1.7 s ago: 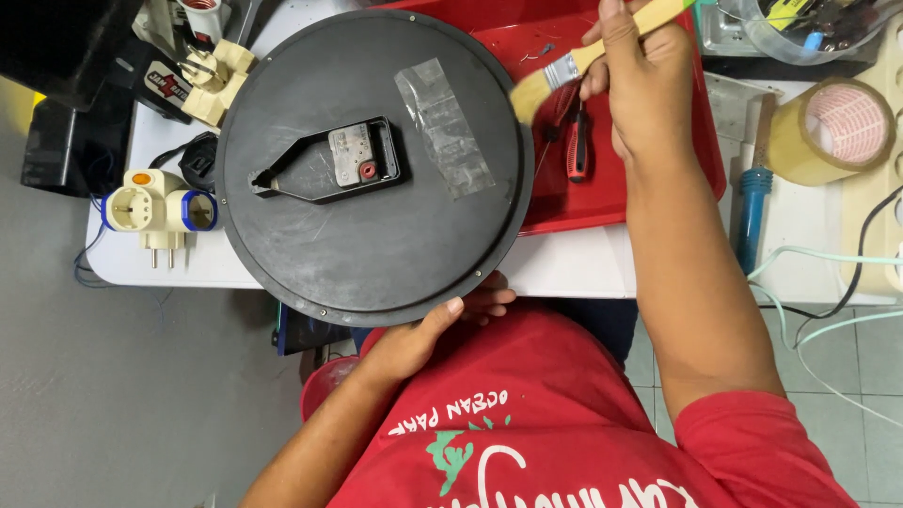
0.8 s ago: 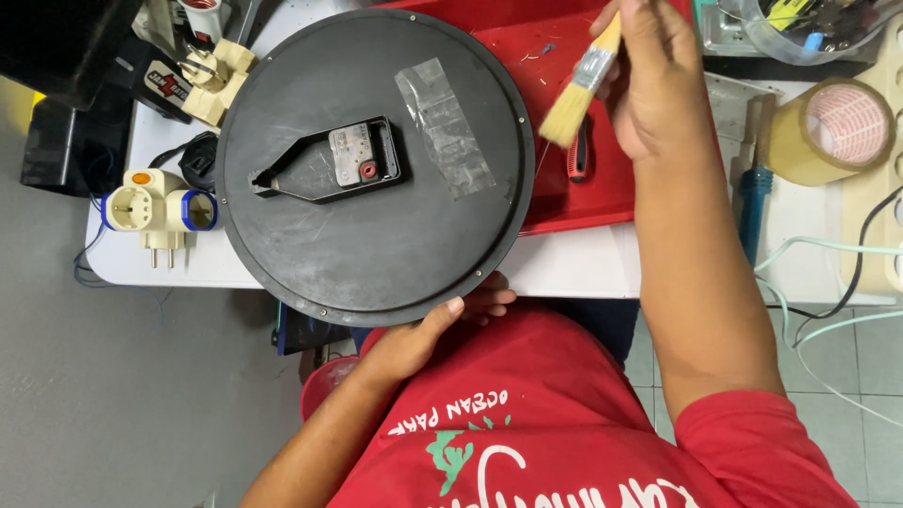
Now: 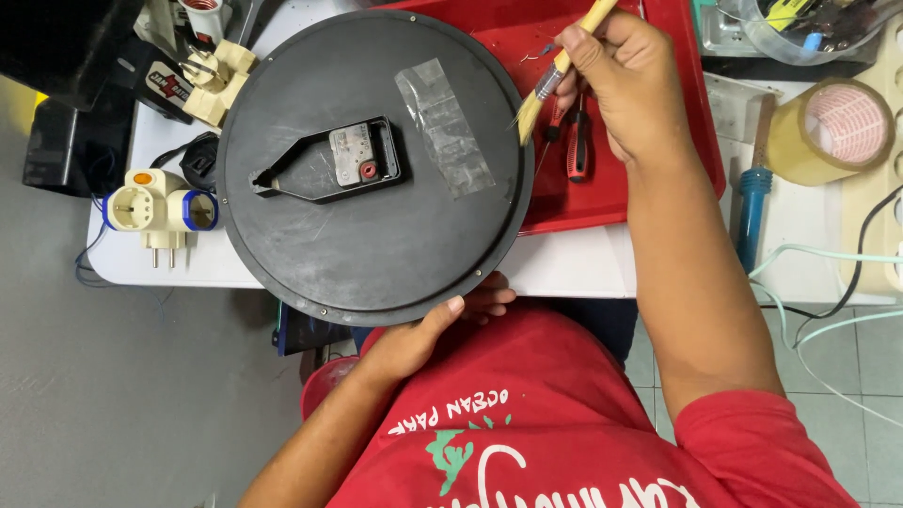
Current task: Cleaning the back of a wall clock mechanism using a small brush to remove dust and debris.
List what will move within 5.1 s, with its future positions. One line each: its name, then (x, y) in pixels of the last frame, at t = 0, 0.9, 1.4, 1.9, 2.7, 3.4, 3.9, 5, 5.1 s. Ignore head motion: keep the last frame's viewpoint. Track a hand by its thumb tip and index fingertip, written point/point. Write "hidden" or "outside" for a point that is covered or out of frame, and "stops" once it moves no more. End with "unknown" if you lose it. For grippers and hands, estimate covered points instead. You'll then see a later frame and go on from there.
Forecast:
small yellow paintbrush with green tip: (571, 54) (615, 24) (579, 42) (631, 14) (628, 19) (631, 12) (626, 16) (630, 34) (624, 40)
left hand: (460, 297)/(497, 278) (460, 297)/(497, 278) (460, 298)/(498, 279) (460, 295)/(497, 276) (459, 297)/(496, 277) (458, 297)/(497, 278) (450, 295)/(493, 287) (418, 313)/(460, 295) (430, 317)/(467, 293)
right hand: (567, 33)/(558, 41) outside/(625, 17) (573, 24)/(576, 36) (619, 0)/(625, 2) (624, 1)/outside outside/(607, 10) (619, 0)/(607, 12) outside/(620, 28) outside/(609, 38)

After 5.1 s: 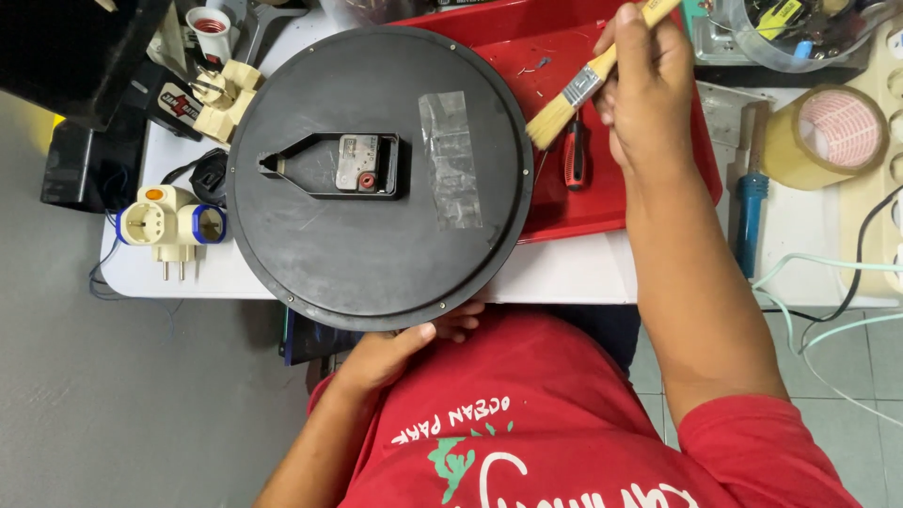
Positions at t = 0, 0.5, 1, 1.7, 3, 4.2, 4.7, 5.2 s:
small yellow paintbrush with green tip: (617, 54) (577, 60) (590, 45) (579, 57) (595, 38) (581, 52) (602, 29) (630, 30)
left hand: (433, 325)/(469, 301) (449, 305)/(491, 288) (450, 302)/(491, 288) (450, 303)/(491, 288) (450, 303)/(493, 289) (450, 302)/(493, 290) (441, 300)/(486, 295) (420, 313)/(461, 297)
right hand: (626, 13)/(602, 52) (558, 51)/(555, 78) (575, 33)/(565, 44) (574, 39)/(553, 67) (583, 28)/(566, 34) (580, 31)/(554, 51) (595, 21)/(581, 16) (608, 17)/(605, 28)

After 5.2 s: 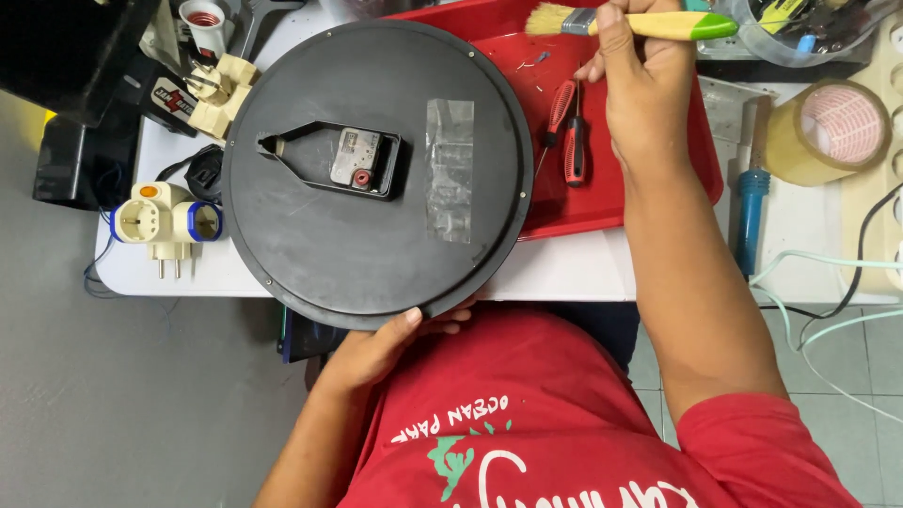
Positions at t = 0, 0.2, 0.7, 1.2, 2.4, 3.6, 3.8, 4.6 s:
small yellow paintbrush with green tip: (631, 23) (632, 23) (615, 31) (573, 71) (574, 60) (583, 49) (585, 43) (613, 25)
left hand: (418, 311)/(459, 295) (401, 316)/(442, 307) (386, 335)/(434, 307) (461, 326)/(496, 291) (448, 300)/(495, 289) stops
right hand: (608, 10)/(605, 20) (609, 9)/(604, 18) (643, 1)/(609, 27) (560, 53)/(553, 90) (557, 40)/(549, 71) (566, 30)/(550, 64) (567, 31)/(547, 57) (609, 11)/(574, 26)

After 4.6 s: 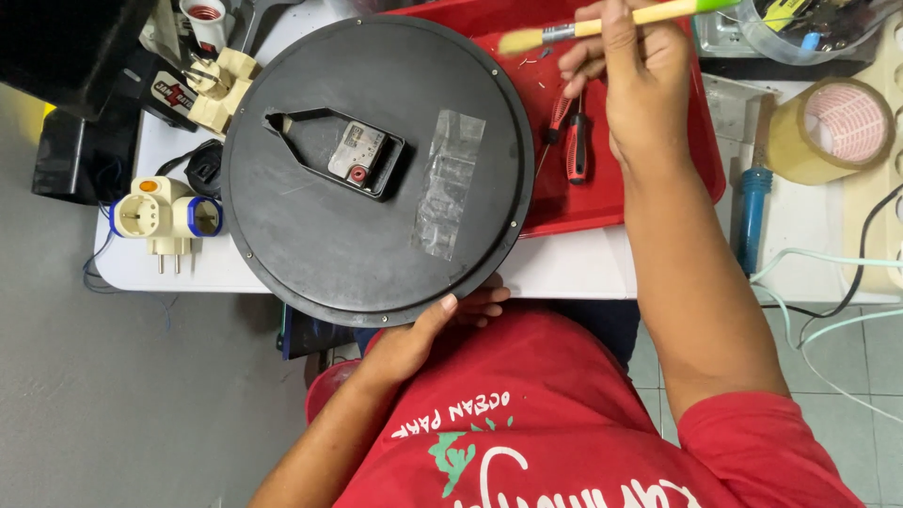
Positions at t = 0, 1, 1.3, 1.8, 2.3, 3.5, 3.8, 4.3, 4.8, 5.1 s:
small yellow paintbrush with green tip: (619, 21) (594, 46) (593, 41) (615, 33) (617, 43) (596, 40) (598, 37) (594, 56) (591, 54) (603, 44)
left hand: (452, 296)/(498, 285) (453, 297)/(498, 285) (452, 297)/(495, 283) (422, 309)/(464, 302) (406, 324)/(450, 309) (455, 295)/(499, 281) stops
right hand: (615, 7)/(579, 22) (562, 36)/(547, 40) (570, 31)/(556, 27) (599, 13)/(575, 16) (624, 4)/(590, 53) (565, 32)/(549, 42) (577, 26)/(565, 17) (577, 31)/(568, 88) (563, 36)/(545, 64) (569, 29)/(553, 41)

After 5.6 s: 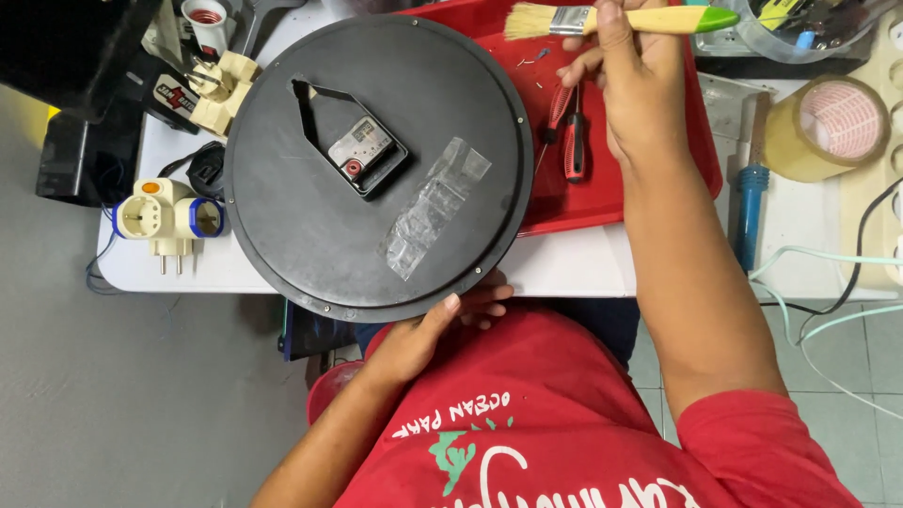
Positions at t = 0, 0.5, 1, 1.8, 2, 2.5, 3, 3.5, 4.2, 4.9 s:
small yellow paintbrush with green tip: (621, 20) (606, 14) (607, 44) (545, 71) (551, 88) (578, 35) (451, 53) (441, 73) outside (580, 49)
right hand: (608, 5)/(595, 5) (598, 18)/(585, 42) (632, 5)/(592, 41) (539, 63)/(511, 68) (541, 69)/(512, 84) (569, 31)/(547, 26) (457, 46)/(432, 36) (425, 60)/(413, 73) outside/(599, 3) (573, 25)/(558, 55)

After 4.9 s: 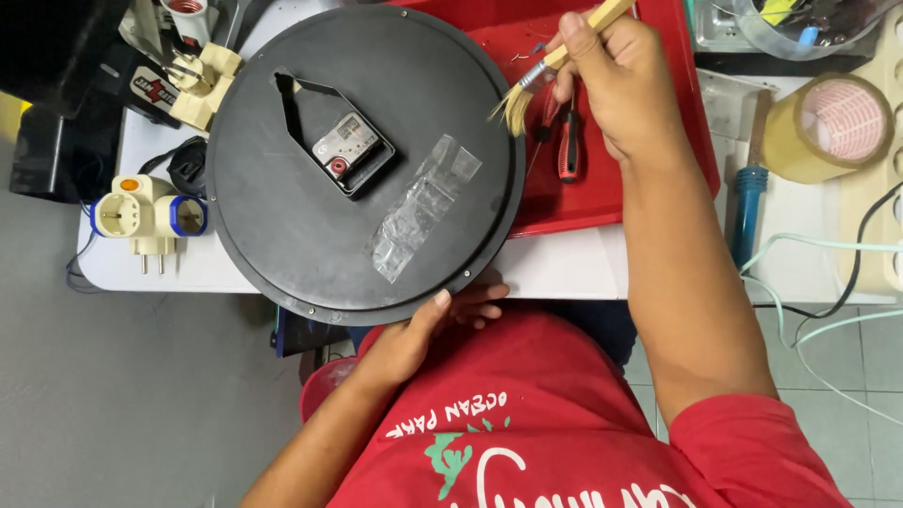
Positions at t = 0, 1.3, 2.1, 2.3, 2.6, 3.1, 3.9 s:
small yellow paintbrush with green tip: (574, 42) (574, 50) (617, 11) (622, 10) (620, 36) (573, 57) (598, 23)
left hand: (445, 292)/(499, 290) (447, 294)/(492, 280) (431, 312)/(477, 298) (415, 319)/(457, 302) (377, 318)/(420, 306) (437, 326)/(477, 296) (429, 293)/(485, 290)
right hand: (567, 17)/(551, 49) (560, 28)/(538, 63) outside/(588, 23) outside/(589, 46) outside/(605, 36) (560, 33)/(543, 72) (587, 9)/(563, 9)

